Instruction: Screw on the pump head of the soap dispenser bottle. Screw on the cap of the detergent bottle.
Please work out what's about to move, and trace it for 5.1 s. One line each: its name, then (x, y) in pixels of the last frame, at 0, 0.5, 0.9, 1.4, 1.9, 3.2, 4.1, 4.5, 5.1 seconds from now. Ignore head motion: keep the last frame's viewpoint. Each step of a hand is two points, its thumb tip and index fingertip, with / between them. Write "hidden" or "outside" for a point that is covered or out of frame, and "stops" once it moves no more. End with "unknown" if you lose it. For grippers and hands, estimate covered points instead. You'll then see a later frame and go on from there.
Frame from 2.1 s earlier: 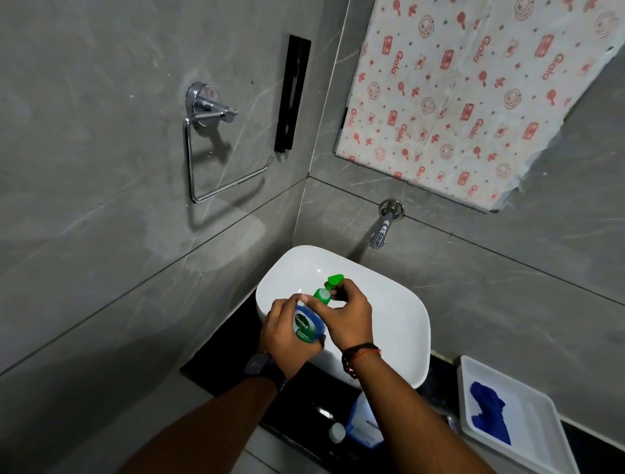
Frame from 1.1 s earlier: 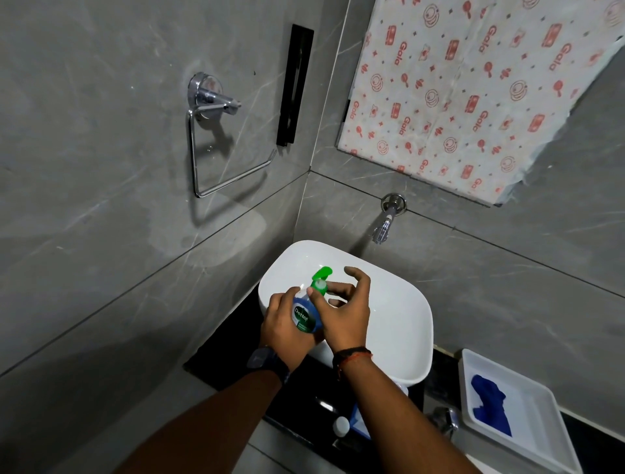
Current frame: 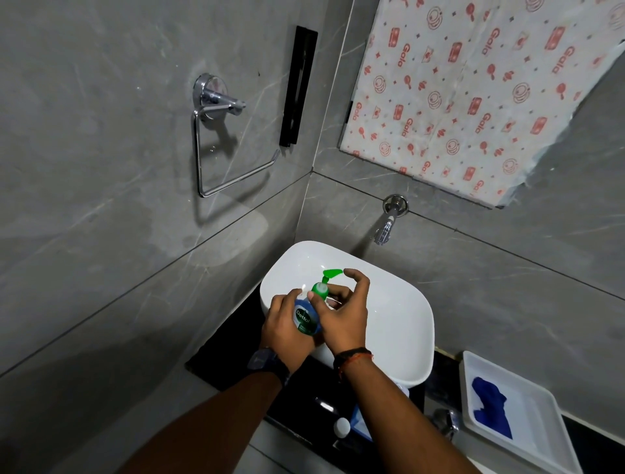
blue soap dispenser bottle: (308, 316) (305, 315) (312, 317) (274, 318) (238, 341) stops
green pump head: (327, 279) (326, 278) (330, 285) (281, 289) (242, 320) stops
translucent detergent bottle: (360, 423) (360, 423) (360, 423) (360, 423) (360, 423) (418, 419) (415, 421) (445, 437) (435, 426)
white bottle cap: (342, 427) (342, 427) (342, 427) (342, 427) (342, 427) (345, 426) (359, 361) (406, 370) (399, 365)
left hand: (316, 315)/(299, 289) (323, 324)/(299, 291) (328, 331)/(307, 290) (291, 332)/(267, 299) (254, 354)/(235, 329) (363, 442)/(350, 404) (391, 370)/(380, 354) (418, 388)/(415, 363) (427, 376)/(415, 366)
right hand: (308, 296)/(340, 272) (307, 286)/(331, 261) (332, 274)/(334, 262) (312, 302)/(320, 307) (260, 382)/(275, 358) (388, 412)/(415, 382) (371, 424)/(391, 388) (381, 419)/(405, 386) (380, 418)/(399, 380)

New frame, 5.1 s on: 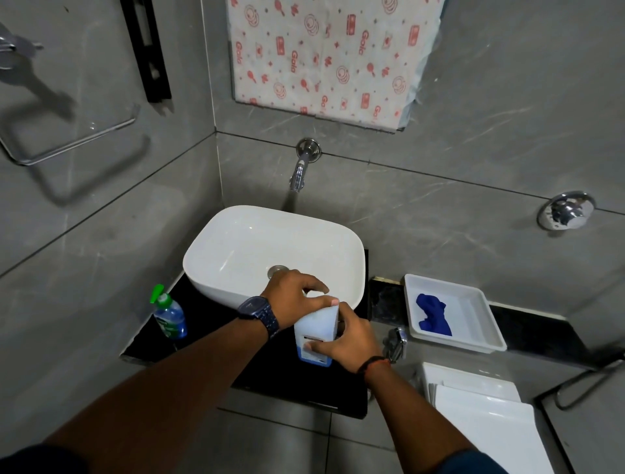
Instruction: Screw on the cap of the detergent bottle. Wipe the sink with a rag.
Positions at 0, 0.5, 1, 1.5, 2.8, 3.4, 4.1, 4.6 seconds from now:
translucent detergent bottle: (317, 332) (318, 323) (320, 322) (324, 318) (337, 299) (401, 271) (471, 291) (473, 290)
white bottle cap: (314, 295) (317, 285) (319, 288) (327, 286) (346, 267) (418, 246) (484, 275) (485, 275)
left hand: (335, 297)/(326, 291) (330, 295)/(320, 278) (321, 302)/(330, 276) (314, 284)/(309, 274) (325, 331)/(327, 282) (404, 288)/(397, 255) (436, 300)/(422, 278) (427, 305)/(416, 284)
right hand: (304, 347)/(323, 310) (305, 334)/(326, 300) (307, 334)/(328, 303) (311, 329)/(334, 296) (330, 313)/(342, 278) (396, 267)/(421, 256) (464, 287)/(486, 280) (464, 286)/(488, 285)

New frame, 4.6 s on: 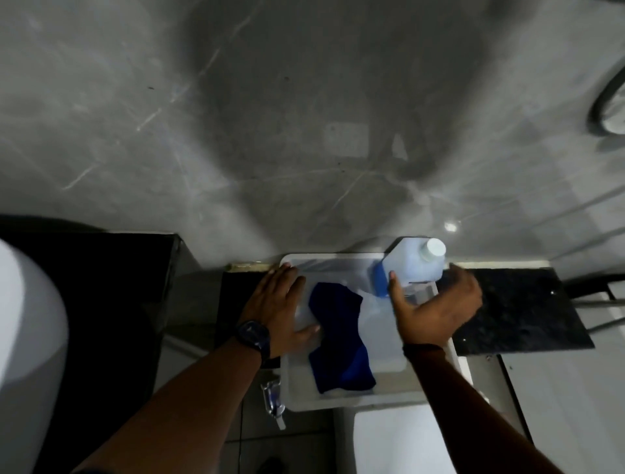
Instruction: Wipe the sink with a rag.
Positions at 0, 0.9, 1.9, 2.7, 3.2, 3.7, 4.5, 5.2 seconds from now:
blue rag: (340, 337) (292, 433) outside outside outside outside outside (332, 311)
left hand: (319, 325)/(303, 274) outside/(223, 361) outside outside outside outside outside (309, 351)/(302, 296)
right hand: (388, 279)/(437, 267) (311, 404)/(325, 356) outside outside outside outside outside (330, 332)/(332, 290)

